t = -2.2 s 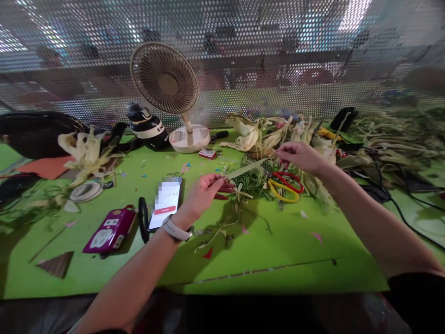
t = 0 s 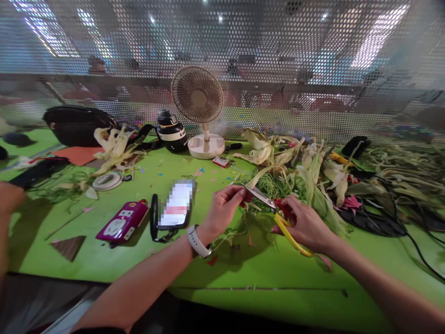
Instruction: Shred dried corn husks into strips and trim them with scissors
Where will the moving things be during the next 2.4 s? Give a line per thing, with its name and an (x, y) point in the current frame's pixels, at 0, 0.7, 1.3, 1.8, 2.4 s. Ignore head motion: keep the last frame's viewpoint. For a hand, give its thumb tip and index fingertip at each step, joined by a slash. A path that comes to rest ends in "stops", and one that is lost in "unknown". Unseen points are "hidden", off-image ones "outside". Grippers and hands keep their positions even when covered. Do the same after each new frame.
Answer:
red and yellow scissors: (278, 212) (278, 211) (287, 197) (302, 197) (302, 197)
pale corn husk strip: (256, 178) (257, 180) (246, 187) (248, 189) (249, 190)
right hand: (272, 224)/(280, 211) (271, 224)/(283, 216) (279, 204)/(293, 206) (266, 199)/(262, 200) (250, 191)/(248, 194)

